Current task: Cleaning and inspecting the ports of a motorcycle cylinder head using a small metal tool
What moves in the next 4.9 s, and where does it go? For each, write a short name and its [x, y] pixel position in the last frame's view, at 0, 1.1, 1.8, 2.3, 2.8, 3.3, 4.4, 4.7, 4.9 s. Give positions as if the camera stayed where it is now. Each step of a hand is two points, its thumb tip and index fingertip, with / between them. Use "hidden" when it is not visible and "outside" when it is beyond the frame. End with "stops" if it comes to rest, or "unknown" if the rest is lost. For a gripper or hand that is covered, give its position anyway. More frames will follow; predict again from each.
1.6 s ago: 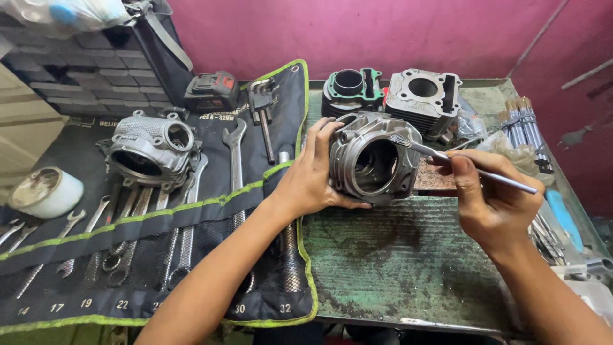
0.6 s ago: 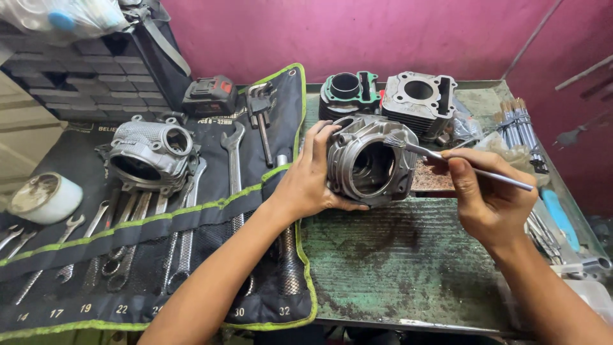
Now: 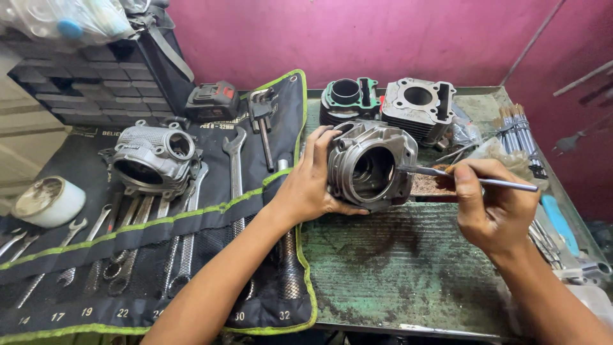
grey metal cylinder head: [372, 166] [365, 166] [354, 168] [354, 167] [355, 169] [355, 168] [364, 167] stops
thin silver-handled brush: [466, 178] [452, 192] [436, 200] [439, 199] [447, 190] [441, 189] [446, 209] [446, 201] [457, 200]
left hand: [363, 217]/[335, 131] [362, 208]/[329, 139] [334, 159]/[322, 150] [334, 159]/[323, 149] [335, 160]/[322, 147] [337, 160]/[323, 147] [352, 173]/[329, 140] [344, 174]/[325, 142] [341, 184]/[334, 135]
right hand: [463, 168]/[454, 171] [445, 189]/[433, 184] [426, 202]/[415, 190] [429, 198]/[418, 185] [439, 189]/[427, 179] [434, 189]/[421, 178] [434, 200]/[426, 204] [437, 195]/[426, 192] [450, 192]/[438, 182]

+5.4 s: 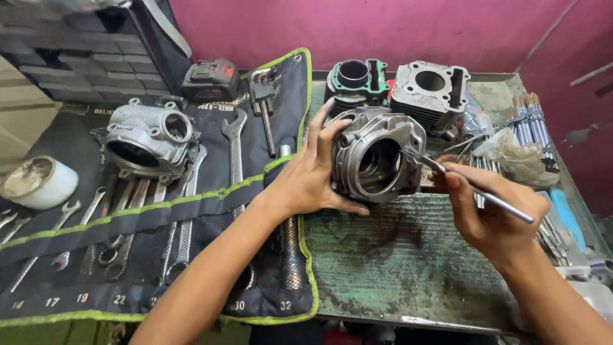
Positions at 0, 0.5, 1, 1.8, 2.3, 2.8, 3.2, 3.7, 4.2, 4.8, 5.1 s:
thin silver-handled brush: [467, 185] [455, 188] [461, 190] [464, 186] [476, 181] [492, 190] [507, 141] [510, 142] [491, 142] [504, 134] [492, 143]
left hand: [366, 217]/[348, 122] [366, 208]/[343, 122] [367, 207]/[343, 121] [361, 219]/[344, 113] [355, 205]/[342, 125] [367, 208]/[347, 121] stops
right hand: [457, 176]/[452, 165] [443, 186]/[435, 174] [448, 184]/[438, 180] [451, 178]/[442, 177] [464, 176]/[452, 173] [478, 172]/[466, 195] [509, 120]/[489, 143] [510, 119]/[491, 144] [494, 124]/[472, 144] [514, 117]/[484, 134] [497, 122]/[477, 144]

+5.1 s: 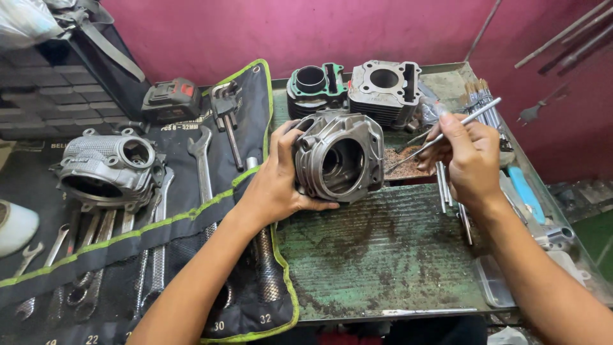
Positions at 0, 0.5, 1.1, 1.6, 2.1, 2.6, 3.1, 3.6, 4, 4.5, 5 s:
thin silver-handled brush: [443, 136] [443, 138] [468, 131] [439, 161] [454, 163] [474, 161] [432, 171] [454, 155] [473, 156] [448, 153] [449, 145]
right hand: [443, 116]/[430, 139] [447, 115]/[430, 139] [471, 113]/[448, 132] [423, 150]/[424, 161] [435, 146]/[433, 155] [460, 135]/[446, 161] [426, 160]/[418, 172] [447, 146]/[435, 152] [466, 147]/[454, 152] [438, 139]/[427, 157] [441, 131]/[426, 149]

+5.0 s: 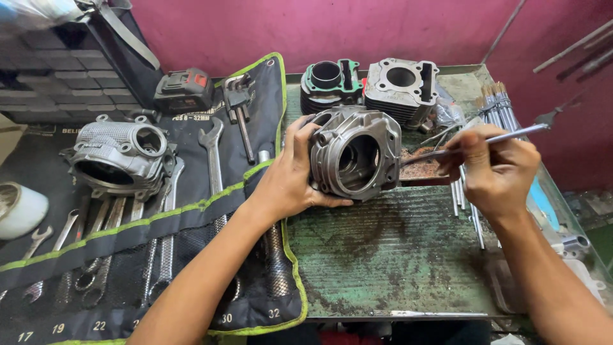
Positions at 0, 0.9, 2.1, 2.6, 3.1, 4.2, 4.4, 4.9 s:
grey metal cylinder head: [355, 154] [356, 154] [362, 154] [336, 164] [361, 163] [353, 157] [352, 165] [360, 150]
thin silver-handled brush: [471, 145] [463, 174] [488, 164] [503, 174] [516, 178] [508, 173] [500, 178] [503, 178]
left hand: [348, 208]/[318, 126] [349, 207]/[318, 118] [364, 223]/[345, 135] [304, 177]/[331, 124] [335, 182]/[338, 117] [350, 188]/[318, 118] [348, 184]/[319, 138] [373, 194]/[337, 137]
right hand: [464, 130]/[446, 148] [451, 162]/[441, 167] [485, 153]/[470, 152] [502, 162]/[476, 161] [531, 171]/[499, 162] [512, 172]/[488, 156] [516, 186]/[484, 161] [523, 190]/[504, 160]

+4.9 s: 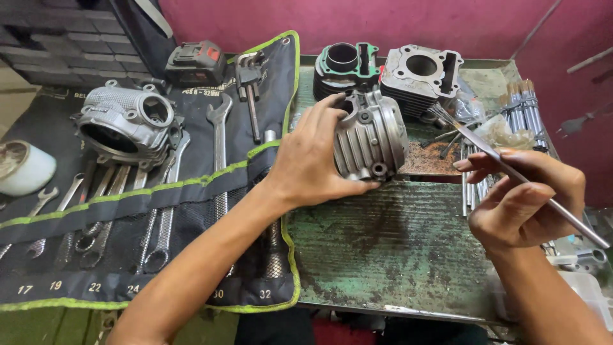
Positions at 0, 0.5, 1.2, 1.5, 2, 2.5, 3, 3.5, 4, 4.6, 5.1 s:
grey metal cylinder head: [367, 137] [378, 154] [381, 190] [366, 189] [377, 161] [365, 161] [380, 157] [380, 151] [377, 145] [396, 159] [396, 162]
thin silver-handled brush: [517, 176] [474, 122] [444, 137] [432, 140] [449, 141] [417, 131] [448, 117] [506, 148] [453, 161] [506, 198] [479, 192]
left hand: [376, 185]/[344, 121] [387, 190]/[384, 183] [369, 258]/[370, 144] [346, 232]/[351, 133] [367, 198]/[357, 120] [335, 215]/[331, 108] [364, 195]/[364, 124] [371, 177]/[361, 135] [370, 151]/[363, 121] [389, 187]/[384, 134] [387, 188]/[383, 138]
right hand: [539, 190]/[521, 158] [471, 124]/[456, 106] [437, 138]/[423, 122] [431, 136]/[407, 135] [439, 142]/[427, 115] [365, 190]/[418, 101] [410, 162]/[453, 92] [546, 166]/[524, 118] [450, 158]/[432, 148] [517, 196]/[486, 190] [465, 184]/[452, 171]

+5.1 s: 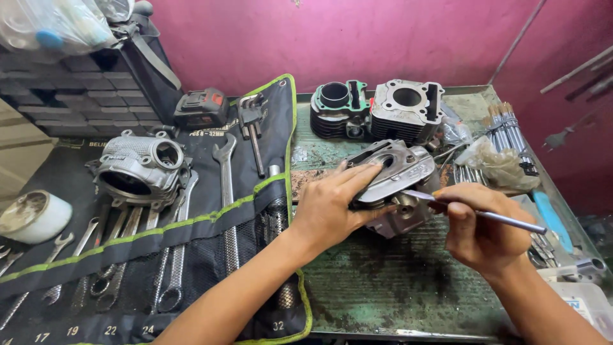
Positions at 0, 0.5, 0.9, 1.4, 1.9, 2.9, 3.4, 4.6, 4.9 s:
thin silver-handled brush: [472, 211] [490, 201] [488, 205] [485, 188] [508, 164] [384, 252] [432, 235] [451, 224] [456, 225]
left hand: [389, 211]/[380, 166] [388, 208]/[377, 163] [388, 207]/[377, 162] [385, 206]/[374, 160] [384, 210]/[369, 159] [377, 234]/[377, 173] [377, 241]/[376, 170] [376, 238]/[373, 168] [374, 238]/[371, 164]
right hand: [458, 204]/[446, 192] [474, 194]/[464, 181] [470, 196]/[463, 183] [473, 180]/[460, 171] [503, 157]/[491, 152] [375, 259]/[369, 237] [427, 231]/[414, 221] [429, 217]/[419, 209] [461, 224]/[445, 215]

